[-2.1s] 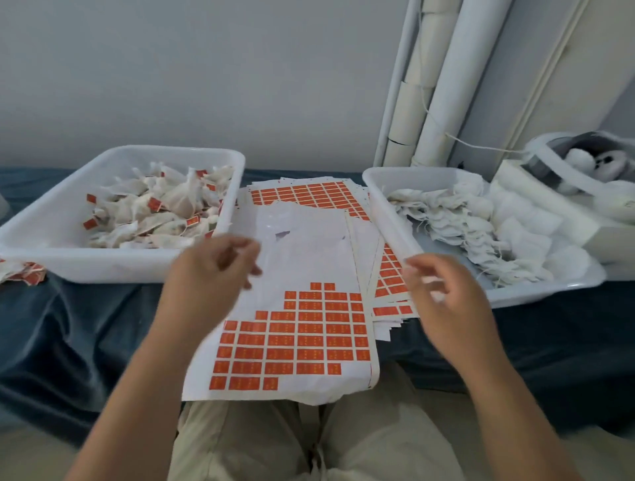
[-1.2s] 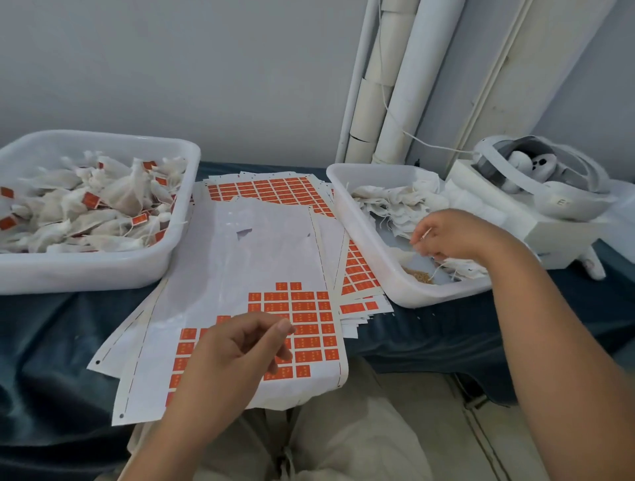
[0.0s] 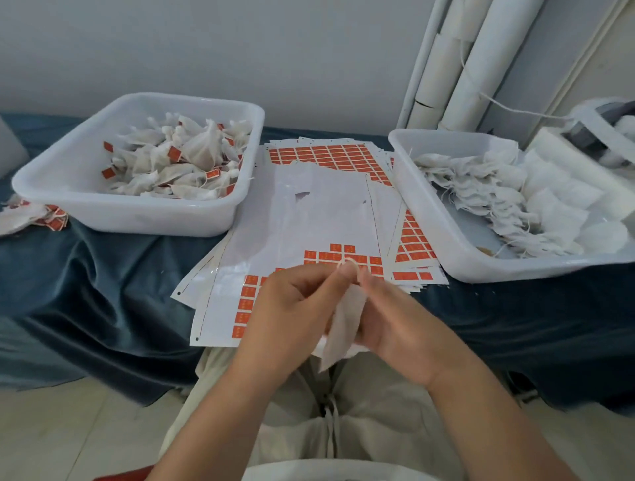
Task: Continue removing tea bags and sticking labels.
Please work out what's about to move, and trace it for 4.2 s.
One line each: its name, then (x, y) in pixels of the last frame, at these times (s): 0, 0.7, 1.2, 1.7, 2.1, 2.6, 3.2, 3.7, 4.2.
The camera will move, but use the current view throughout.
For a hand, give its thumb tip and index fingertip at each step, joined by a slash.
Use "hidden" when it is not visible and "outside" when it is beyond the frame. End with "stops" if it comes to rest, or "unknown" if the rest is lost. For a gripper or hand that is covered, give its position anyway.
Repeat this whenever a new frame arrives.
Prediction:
white tea bag with string: (341, 327) (334, 341) (340, 359) (356, 319) (347, 350) (376, 336) (369, 347) (364, 358) (366, 340)
left hand: (348, 262)/(365, 284) (280, 234)/(302, 246) (322, 259)/(326, 286) (348, 299)/(352, 306) (334, 293)/(335, 278) (346, 302)/(365, 281) (332, 309)/(345, 302) (324, 322)/(332, 333) (334, 307)/(318, 281)
right hand: (350, 267)/(318, 269) (327, 292)/(325, 335) (321, 332)/(298, 342) (350, 282)/(328, 294) (337, 307)/(319, 347) (359, 283)/(355, 327) (350, 290)/(328, 335) (341, 300)/(323, 343) (350, 287)/(336, 324)

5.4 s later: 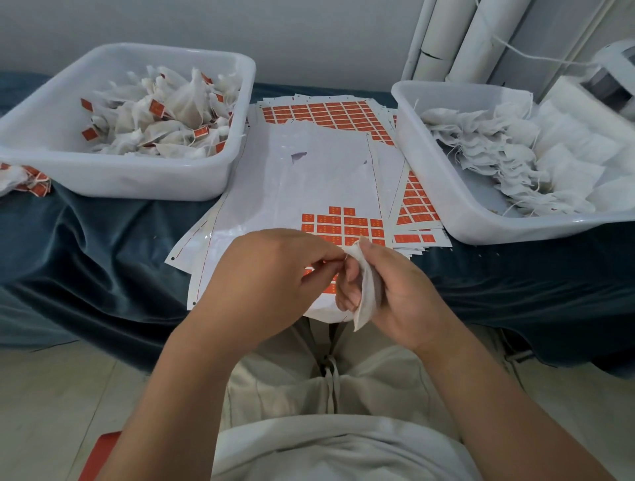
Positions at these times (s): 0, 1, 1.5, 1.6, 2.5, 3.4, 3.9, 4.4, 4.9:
white tea bag with string: (366, 286) (352, 274) (355, 277) (352, 276) (329, 301) (346, 315) (371, 285) (380, 270) (368, 276)
left hand: (335, 260)/(342, 269) (326, 250)/(317, 274) (330, 274)/(318, 292) (323, 264)/(321, 284) (277, 213)/(289, 225) (332, 259)/(326, 269) (302, 212)/(332, 219) (340, 258)/(356, 250) (338, 268)/(338, 284)
right hand: (353, 235)/(343, 276) (350, 233)/(336, 240) (345, 237)/(339, 236) (351, 233)/(348, 235) (326, 258)/(300, 271) (324, 278)/(324, 305) (353, 244)/(340, 278) (367, 230)/(327, 237) (357, 230)/(332, 235)

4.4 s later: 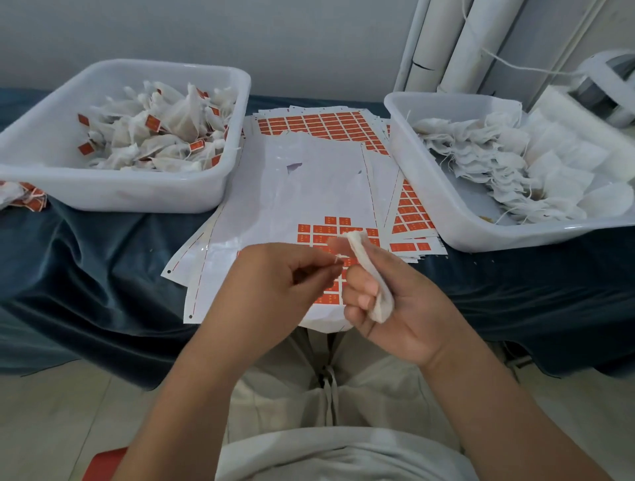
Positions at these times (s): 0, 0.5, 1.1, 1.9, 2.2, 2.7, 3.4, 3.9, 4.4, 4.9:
white tea bag with string: (375, 281) (363, 287) (355, 314) (366, 308) (364, 309) (368, 301) (377, 307) (387, 289) (377, 291) (360, 294)
left hand: (336, 269)/(351, 261) (334, 279)/(334, 295) (326, 257)/(330, 266) (325, 272)/(334, 271) (325, 269)/(329, 274) (330, 274)/(325, 284) (329, 292)/(329, 298) (334, 264)/(336, 263) (333, 276)/(329, 287) (325, 273)/(319, 289)
right hand: (361, 242)/(322, 249) (351, 242)/(327, 246) (333, 274)/(320, 306) (342, 260)/(333, 297) (343, 263)/(327, 299) (343, 265)/(321, 293) (330, 283)/(336, 300) unknown

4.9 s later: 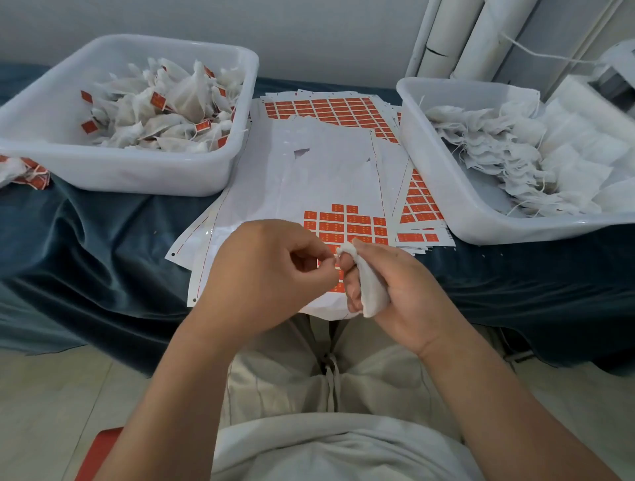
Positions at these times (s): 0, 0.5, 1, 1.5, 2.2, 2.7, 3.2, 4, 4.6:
white tea bag with string: (368, 283) (371, 278) (361, 270) (354, 274) (356, 280) (358, 277) (352, 279) (264, 288) hidden
white sheets of orange labels: (299, 207) (299, 207) (299, 207) (299, 207) (299, 207) (299, 207) (299, 207) (299, 207) (336, 199)
small orange sticker label: hidden (285, 298) (285, 298) (285, 298) (285, 298) (285, 298) (285, 298) (285, 298) (316, 259)
left hand: (333, 260)/(326, 276) (338, 231)/(345, 265) (341, 226)/(348, 240) (336, 227)/(346, 242) (328, 227)/(331, 248) (321, 225)/(340, 242) (332, 237)/(329, 269) (279, 218)/(259, 260) (323, 261)/(293, 269)
right hand: (350, 243)/(338, 265) (358, 234)/(341, 260) (366, 221)/(337, 240) (359, 226)/(336, 218) (364, 228)/(339, 229) (361, 228)/(336, 239) (351, 242)/(344, 244) (277, 308)/(262, 337) (337, 253)/(329, 236)

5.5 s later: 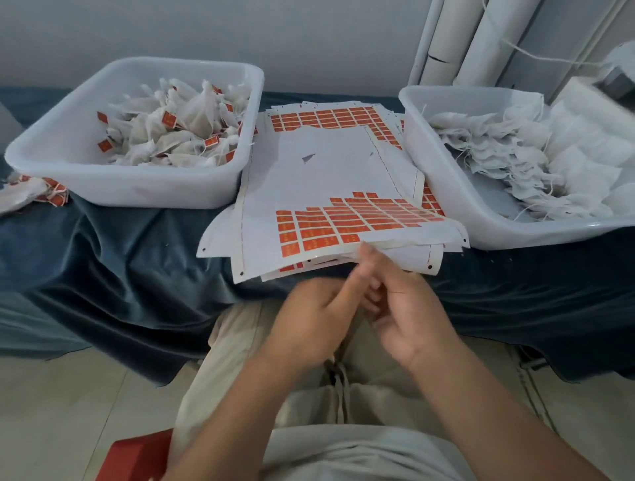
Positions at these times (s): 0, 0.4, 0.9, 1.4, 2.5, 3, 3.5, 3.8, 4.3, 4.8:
white tea bag with string: hidden (317, 319) (326, 330) (330, 315) hidden (311, 313) (307, 319) (305, 322) (300, 328) (310, 314)
white sheets of orange labels: (327, 198) (323, 202) (319, 213) (328, 204) (332, 211) (327, 210) (333, 212) (330, 213) (327, 214) (326, 221)
small orange sticker label: (339, 239) (326, 255) (335, 276) (345, 254) (340, 267) (342, 263) (344, 271) (348, 273) (341, 278) (371, 230)
left hand: (373, 266)/(364, 317) (318, 256)/(331, 247) (331, 280)/(331, 289) (347, 270)/(301, 295) (336, 275)/(297, 293) (332, 271)/(286, 291) (339, 281)/(295, 296) (333, 278)/(286, 294) (332, 285)/(289, 297) (314, 309)/(317, 283)
right hand: (360, 248)/(353, 243) (353, 400)/(354, 409) (340, 284)/(337, 265) (361, 257)/(361, 246) (350, 279)/(347, 269) (352, 271)/(345, 261) (358, 271)/(370, 289) (366, 263)/(365, 276) (346, 273)/(344, 270) (389, 231)/(380, 234)

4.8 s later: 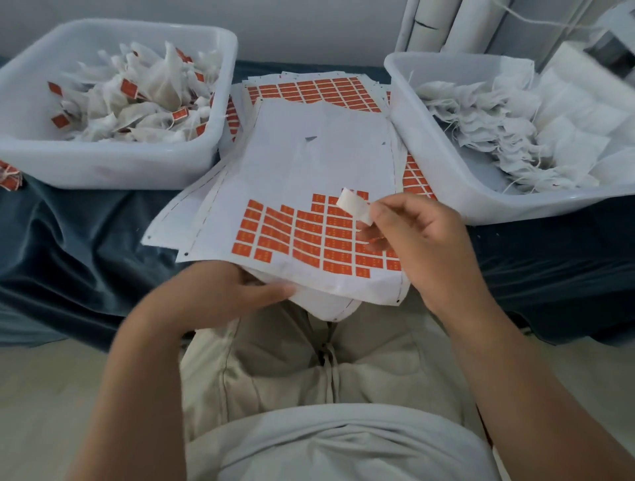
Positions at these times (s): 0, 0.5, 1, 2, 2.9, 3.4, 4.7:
white tea bag with string: (292, 297) (304, 279) (313, 331) (362, 319) (367, 303) (361, 302) (356, 300)
small orange sticker label: (355, 206) (333, 214) (305, 273) (310, 256) (330, 240) (334, 237) (326, 233)
left hand: (297, 291)/(299, 264) (275, 246)/(266, 286) (317, 286)/(294, 296) (319, 253)/(296, 275) (326, 251)/(328, 249) (328, 233)/(335, 226) (314, 222)/(338, 233)
right hand: (374, 207)/(364, 210) (353, 216)/(337, 219) (307, 275)/(298, 291) (309, 267)/(302, 274) (325, 247)/(313, 247) (324, 240)/(321, 241) (334, 225)/(321, 265)

